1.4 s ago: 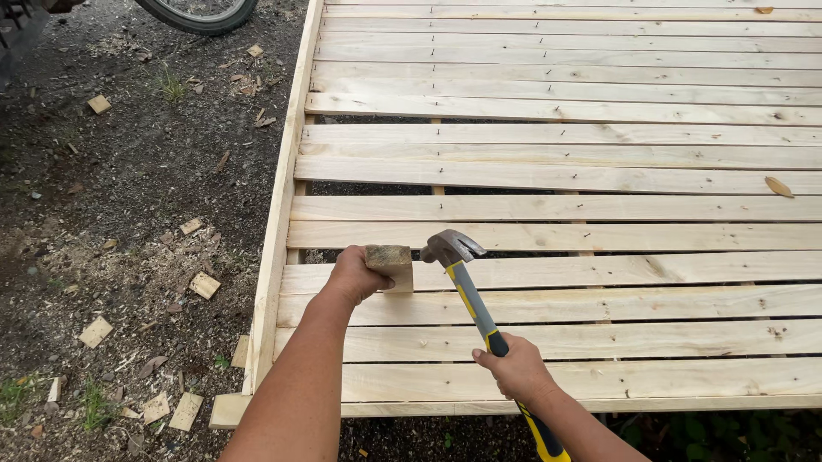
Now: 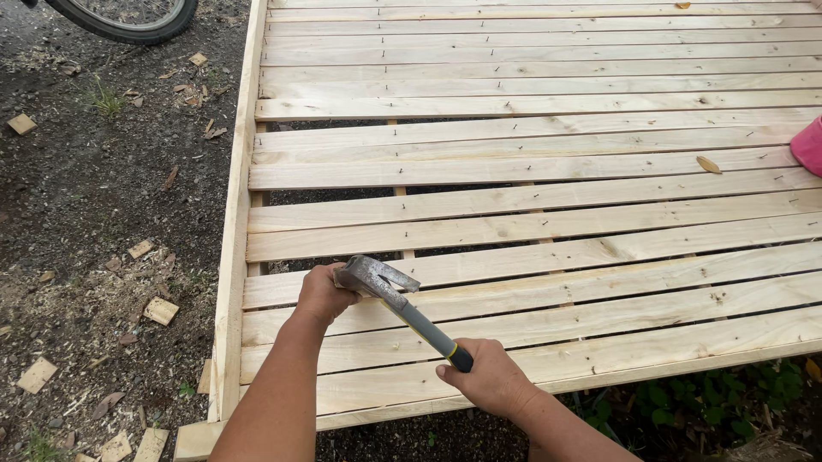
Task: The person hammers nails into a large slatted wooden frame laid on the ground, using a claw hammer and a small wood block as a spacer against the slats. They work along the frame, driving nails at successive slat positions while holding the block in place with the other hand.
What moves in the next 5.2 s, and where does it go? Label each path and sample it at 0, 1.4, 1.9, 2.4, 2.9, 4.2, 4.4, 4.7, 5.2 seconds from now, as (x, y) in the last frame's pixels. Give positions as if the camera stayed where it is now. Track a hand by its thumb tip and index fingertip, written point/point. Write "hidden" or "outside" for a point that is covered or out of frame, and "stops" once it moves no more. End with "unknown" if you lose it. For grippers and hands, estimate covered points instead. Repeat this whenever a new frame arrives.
claw hammer with yellow and grey handle: (419, 321) (424, 320) (433, 328) (421, 318) (422, 319) (467, 333) (466, 332) (464, 328) (463, 321)
wedge-shaped wood block: (349, 281) (361, 283) (364, 282) (357, 288) (357, 286) (372, 274) (373, 274) (378, 275) (380, 288)
left hand: (364, 297)/(362, 278) (374, 284)/(374, 268) (366, 293)/(365, 276) (362, 298)/(363, 278) (360, 297)/(359, 282) (364, 254)/(368, 239) (367, 251)/(368, 239) (370, 276)/(372, 268) (367, 302)/(376, 291)
right hand: (437, 370)/(460, 377) (447, 375)/(468, 382) (436, 378)/(456, 387) (442, 368)/(466, 374) (437, 363)/(459, 370) (474, 390)/(488, 384) (478, 388)/(490, 378) (473, 387)/(484, 383) (469, 376)/(479, 374)

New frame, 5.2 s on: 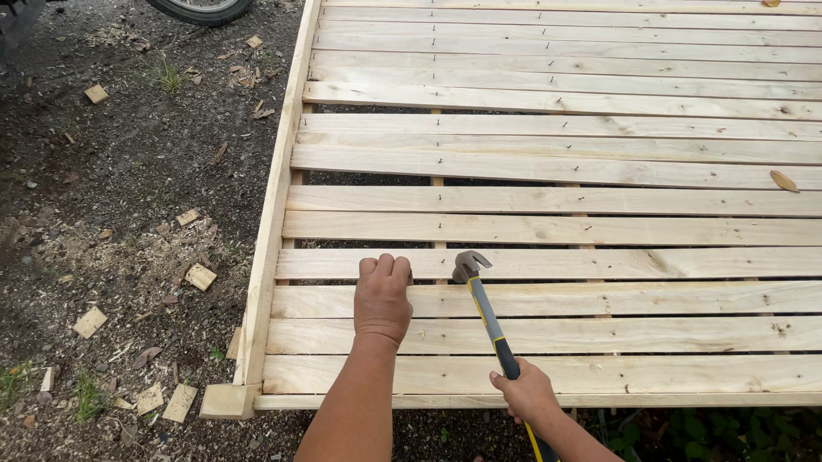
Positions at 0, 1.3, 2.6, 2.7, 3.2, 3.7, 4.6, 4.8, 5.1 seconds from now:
claw hammer with yellow and grey handle: (489, 320) (494, 281) (522, 283) (521, 297) (507, 309) (505, 310) (506, 266) (488, 310) (494, 312)
left hand: (395, 288)/(405, 278) (400, 276)/(409, 266) (400, 274)/(411, 266) (401, 274)/(410, 266) (401, 273)/(412, 262) (403, 274)/(414, 263) (401, 273)/(412, 262) (404, 271)/(413, 260) (423, 277)/(412, 254)
right hand: (491, 375)/(501, 375) (493, 328)/(503, 330) (497, 330)/(509, 341) (492, 344)/(504, 353) (488, 351)/(503, 361) (489, 344)/(504, 350) (495, 318)/(510, 328) (497, 359)/(508, 356) (503, 362)/(515, 362)

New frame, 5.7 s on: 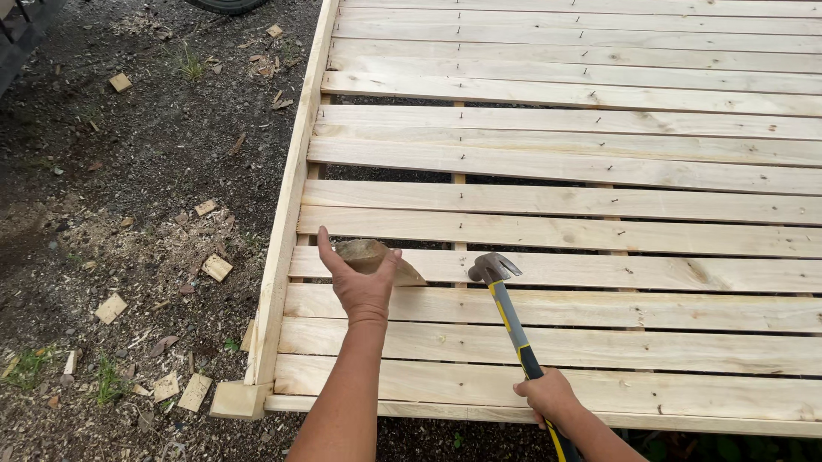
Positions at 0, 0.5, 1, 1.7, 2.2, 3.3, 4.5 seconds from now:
claw hammer with yellow and grey handle: (515, 331) (512, 331) (512, 333) (514, 339) (513, 339) (512, 332) (475, 335)
wedge-shaped wood block: (378, 262) (407, 265) (425, 265) (384, 263) (395, 278) (406, 279) (411, 294)
left hand: (400, 254)/(322, 230) (416, 279)/(409, 255) (417, 280)/(414, 256) (391, 279)/(387, 251) (409, 296)/(407, 266) (405, 297)/(402, 263) (408, 308)/(408, 287)
right hand: (512, 386)/(527, 390) (511, 386)/(525, 391) (510, 390)/(526, 394) (512, 396)/(525, 400) (511, 394)/(524, 401) (510, 386)/(522, 391) (490, 405)/(511, 414)

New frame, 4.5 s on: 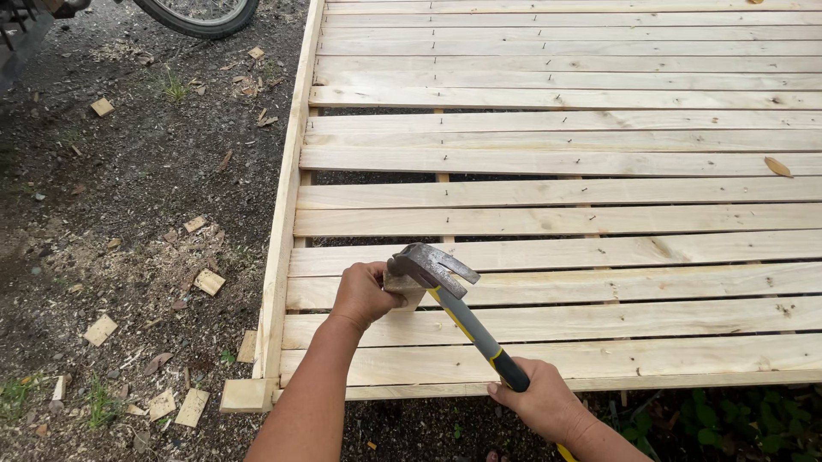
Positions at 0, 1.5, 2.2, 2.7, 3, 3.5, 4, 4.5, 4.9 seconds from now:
claw hammer with yellow and grey handle: (469, 323) (513, 332) (509, 332) (516, 334) (508, 335) (511, 333) (513, 339) (510, 335) (501, 333)
wedge-shaped wood block: (406, 290) (412, 287) (410, 286) (365, 291) (440, 292) (367, 293) (373, 292) (411, 288) (398, 312)
left hand: (404, 303)/(402, 283) (408, 304)/(408, 280) (406, 303)/(407, 279) (355, 305)/(353, 278) (428, 314)/(429, 284) (370, 308)/(367, 278) (378, 313)/(376, 281) (411, 306)/(408, 274) (394, 333)/(393, 299)
right hand: (487, 388)/(508, 394) (511, 366)/(529, 377) (516, 381)/(532, 387) (528, 383)/(540, 383) (523, 389)/(534, 392) (528, 392)/(538, 393) (529, 396)/(539, 396) (525, 393)/(533, 394) (509, 387)/(523, 395)

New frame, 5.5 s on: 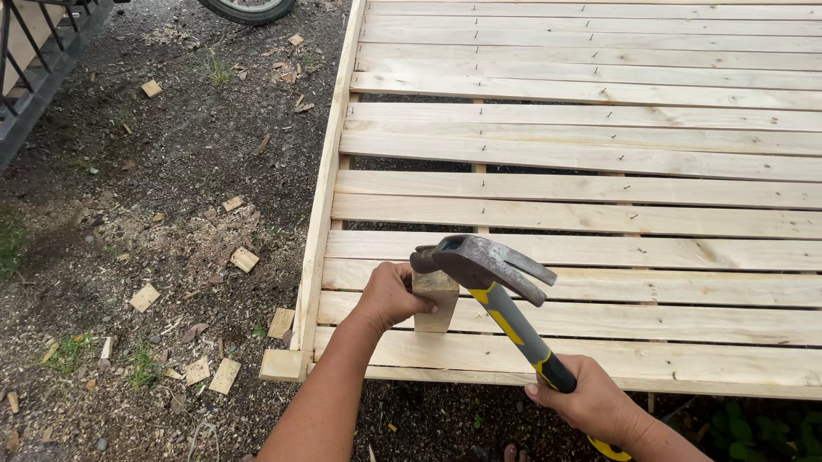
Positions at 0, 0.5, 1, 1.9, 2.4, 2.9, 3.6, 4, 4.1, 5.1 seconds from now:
claw hammer with yellow and grey handle: (514, 327) (541, 313) (542, 354) (553, 352) (553, 351) (555, 342) (547, 355) (536, 363) (538, 362) (541, 381)
wedge-shaped wood block: (437, 300) (436, 292) (435, 293) (434, 294) (434, 290) (433, 289) (434, 293) (418, 295) (397, 294) (460, 286)
left hand: (434, 313)/(436, 290) (435, 300)/(434, 277) (434, 301)/(433, 279) (431, 303)/(432, 278) (431, 299)/(431, 273) (431, 299)/(432, 274) (432, 306)/(432, 278) (408, 307)/(410, 279) (384, 302)/(385, 273) (459, 298)/(459, 270)
right hand: (525, 388)/(552, 397) (538, 367)/(557, 378) (545, 406)/(560, 418) (552, 393)/(566, 402) (549, 393)/(568, 404) (550, 389)/(565, 399) (545, 399)/(562, 408) (550, 421)/(564, 425) (556, 423)/(568, 426) (550, 440)/(567, 450)

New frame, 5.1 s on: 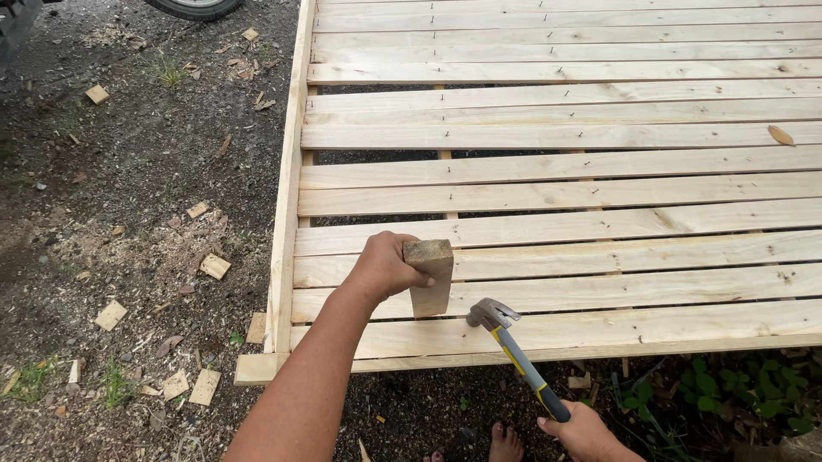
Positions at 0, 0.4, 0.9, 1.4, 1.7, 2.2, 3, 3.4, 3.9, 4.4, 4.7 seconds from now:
claw hammer with yellow and grey handle: (520, 361) (520, 361) (505, 355) (516, 363) (524, 379) (521, 386) (520, 370) (508, 350) (488, 273) (492, 286) (494, 282)
wedge-shaped wood block: (432, 275) (431, 291) (430, 292) (429, 290) (427, 290) (426, 287) (429, 286) (429, 289) (395, 293) (466, 213) (465, 185)
left hand: (431, 287)/(430, 259) (429, 312)/(428, 282) (422, 315)/(426, 283) (420, 312)/(424, 279) (419, 311)/(422, 279) (418, 306)/(419, 274) (423, 305)/(423, 273) (422, 306)/(427, 276) (388, 307)/(393, 280) (458, 236)/(465, 199) (464, 203)/(462, 167)
right hand: (533, 417)/(549, 424) (534, 417)/(550, 423) (510, 407)/(524, 413) (526, 410)/(535, 405) (535, 434)/(546, 437) (543, 436)/(556, 440) (539, 418)/(547, 414) (533, 398)/(545, 404) (530, 320)/(538, 323) (513, 334)/(527, 339) (510, 328)/(533, 335)

